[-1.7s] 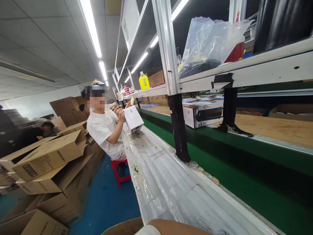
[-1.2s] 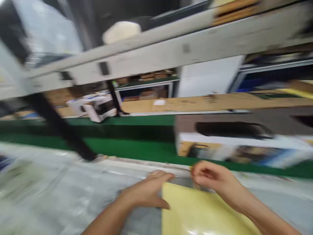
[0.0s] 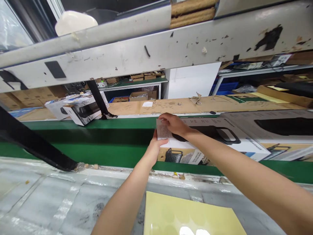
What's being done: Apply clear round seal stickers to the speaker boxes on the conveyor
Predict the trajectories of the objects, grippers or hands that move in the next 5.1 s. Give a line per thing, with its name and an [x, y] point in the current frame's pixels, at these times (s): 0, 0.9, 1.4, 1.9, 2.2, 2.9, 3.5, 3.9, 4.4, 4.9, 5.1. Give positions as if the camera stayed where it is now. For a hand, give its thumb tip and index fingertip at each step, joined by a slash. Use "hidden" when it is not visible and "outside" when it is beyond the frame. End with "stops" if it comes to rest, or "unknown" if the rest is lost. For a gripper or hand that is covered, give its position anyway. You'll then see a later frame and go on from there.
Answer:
printed speaker box: [208, 140] [197, 157] [197, 157] [197, 157] [197, 157] [197, 157] [197, 157] [180, 141] [178, 141] [176, 142] [174, 139]
yellow sticker backing sheet: [191, 219] [191, 219] outside outside outside outside [197, 232] stops
clear round seal sticker: hidden hidden hidden hidden hidden hidden [215, 161] [177, 117] [174, 117] hidden hidden
left hand: [169, 140]/[162, 127] [159, 172]/[158, 168] [158, 204]/[163, 200] [160, 202]/[163, 200] [159, 199]/[163, 198] [158, 204]/[164, 204] [166, 142]/[171, 138] [172, 121]/[169, 122] [170, 122]/[166, 121] [169, 122]/[167, 118] [171, 122]/[162, 119]
right hand: [164, 124]/[156, 123] [163, 232]/outside [153, 227]/[150, 225] [151, 227]/[150, 223] [154, 227]/[151, 228] [157, 230]/outside [214, 157]/[212, 150] [176, 116]/[179, 113] [174, 116]/[172, 113] [177, 120]/[176, 118] [193, 155]/[189, 155]

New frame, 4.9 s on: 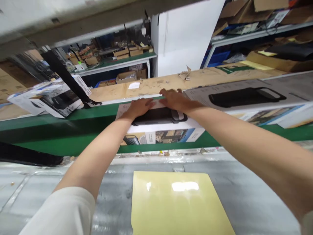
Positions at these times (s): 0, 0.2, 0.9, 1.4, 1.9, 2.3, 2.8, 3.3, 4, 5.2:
printed speaker box: [159, 123] [157, 121] [144, 137] [144, 137] [144, 137] [144, 137] [140, 129] [108, 125] [100, 126] [96, 130]
clear round seal sticker: hidden hidden hidden hidden hidden hidden [205, 184] [150, 122] [135, 117] hidden
left hand: [153, 103]/[151, 99] [155, 102]/[147, 100] [152, 177]/[162, 177] [151, 177]/[160, 177] [150, 178]/[160, 179] [151, 179]/[159, 179] [185, 121]/[173, 106] [139, 121]/[135, 112] [133, 120]/[130, 112] [130, 125]/[128, 132]
right hand: [161, 99]/[159, 97] [173, 134]/[170, 135] [152, 197]/[149, 206] [152, 198]/[150, 203] [154, 200]/[148, 202] [155, 212]/[159, 214] [227, 177]/[212, 156] [151, 123]/[157, 118] [129, 115]/[136, 111] [163, 192]/[162, 198]

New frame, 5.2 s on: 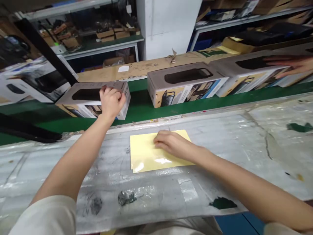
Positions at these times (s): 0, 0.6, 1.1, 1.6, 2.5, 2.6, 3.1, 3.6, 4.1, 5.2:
printed speaker box: [94, 101] [68, 107] stops
printed speaker box: [186, 84] [186, 84] [186, 84] [186, 84] [163, 88] [161, 88] [161, 88] [161, 88] [161, 88] [154, 90]
clear round seal sticker: hidden hidden hidden [168, 148] [197, 86] [193, 88] [178, 96] [177, 95] [184, 96] [162, 95]
left hand: [125, 96]/[123, 103] [145, 139]/[147, 138] [144, 139]/[148, 139] [144, 138]/[148, 138] [164, 91]/[167, 88] [179, 90]/[178, 89] [178, 96]/[172, 101] [177, 93]/[170, 95] [186, 98]/[174, 85] [148, 100]/[150, 86]
right hand: [155, 142]/[154, 145] [140, 163]/[139, 166] [139, 164]/[139, 169] [168, 144]/[172, 145] [200, 84]/[201, 83] [197, 86]/[196, 85] [181, 90]/[186, 90] [181, 89]/[186, 87] [186, 93]/[189, 92] [164, 94]/[164, 88]

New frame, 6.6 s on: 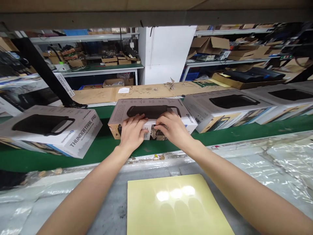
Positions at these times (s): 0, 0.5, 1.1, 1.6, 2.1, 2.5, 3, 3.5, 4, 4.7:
printed speaker box: [152, 119] [151, 119] [149, 123] [152, 120] [156, 131] stops
yellow sticker backing sheet: [175, 208] [175, 208] [175, 208] [175, 208] [179, 213] [181, 212] [183, 218] [184, 217] [182, 217] [174, 212]
left hand: [145, 128]/[148, 120] [143, 129]/[146, 121] [138, 130]/[147, 123] [122, 114]/[115, 109] [139, 188]/[143, 186] [137, 188]/[145, 184] [141, 194]/[148, 187] [139, 192]/[148, 188] [137, 195]/[148, 186] [142, 201]/[149, 187]
right hand: [155, 124]/[155, 126] [156, 125]/[157, 127] [160, 118]/[162, 116] outside/[169, 232] [147, 228]/[146, 233] outside outside outside outside outside

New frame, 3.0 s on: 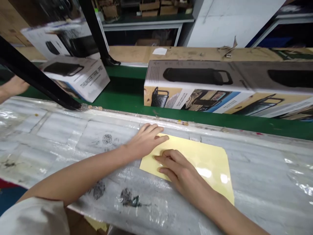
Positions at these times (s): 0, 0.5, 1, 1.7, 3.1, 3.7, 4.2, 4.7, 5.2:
printed speaker box: [196, 85] [196, 85] [196, 85] [196, 85] [164, 77] [158, 79] stops
yellow sticker backing sheet: [188, 166] [190, 166] [187, 165] [181, 160] [182, 156] [182, 156] [182, 156] [180, 161] [182, 163]
clear round seal sticker: hidden hidden hidden hidden [125, 66] [126, 76] hidden hidden hidden
left hand: [160, 139]/[166, 137] [158, 137]/[166, 138] [156, 138]/[166, 136] [159, 143]/[167, 137] [132, 70]/[135, 67] [129, 71]/[129, 70] [128, 64]/[123, 65] [160, 146]/[166, 138] [167, 145]/[164, 137]
right hand: [162, 165]/[156, 165] [164, 163]/[155, 165] [164, 164]/[157, 169] [160, 166]/[159, 171] [127, 65]/[125, 60] [129, 70]/[125, 74] [172, 130]/[164, 132] [179, 152]/[170, 156] [177, 157]/[170, 157]

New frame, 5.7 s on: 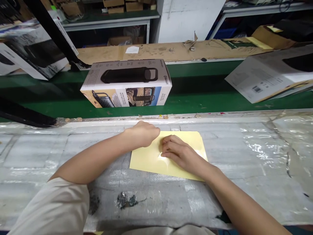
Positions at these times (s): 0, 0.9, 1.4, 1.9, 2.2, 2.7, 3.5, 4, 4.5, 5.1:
printed speaker box: [127, 84] [130, 89] [129, 90] [122, 88] [120, 85] [111, 84] [111, 84] [111, 84] [98, 81] [96, 86]
yellow sticker backing sheet: [169, 155] [154, 134] [154, 134] [154, 134] [154, 134] [170, 155] [170, 155] [170, 155] [176, 144] [176, 144]
clear round seal sticker: hidden [121, 57] [119, 64] hidden hidden hidden hidden hidden hidden hidden
clear round seal sticker: hidden hidden hidden hidden hidden hidden hidden hidden [174, 90] [136, 70]
left hand: [155, 140]/[151, 137] [116, 64]/[119, 68] [113, 66]/[116, 68] [116, 65]/[117, 66] [116, 65]/[113, 64] [135, 136]/[140, 133] [136, 136]/[140, 132] [134, 135]/[143, 131] [142, 85]/[140, 80] [137, 81]/[129, 67]
right hand: [163, 151]/[163, 156] [121, 60]/[123, 54] [120, 62]/[119, 58] [128, 67]/[128, 55] [150, 123]/[148, 127] [150, 136]/[148, 140] [149, 135]/[148, 140] [150, 137]/[149, 141] [175, 86]/[174, 86] [133, 71]/[138, 64]

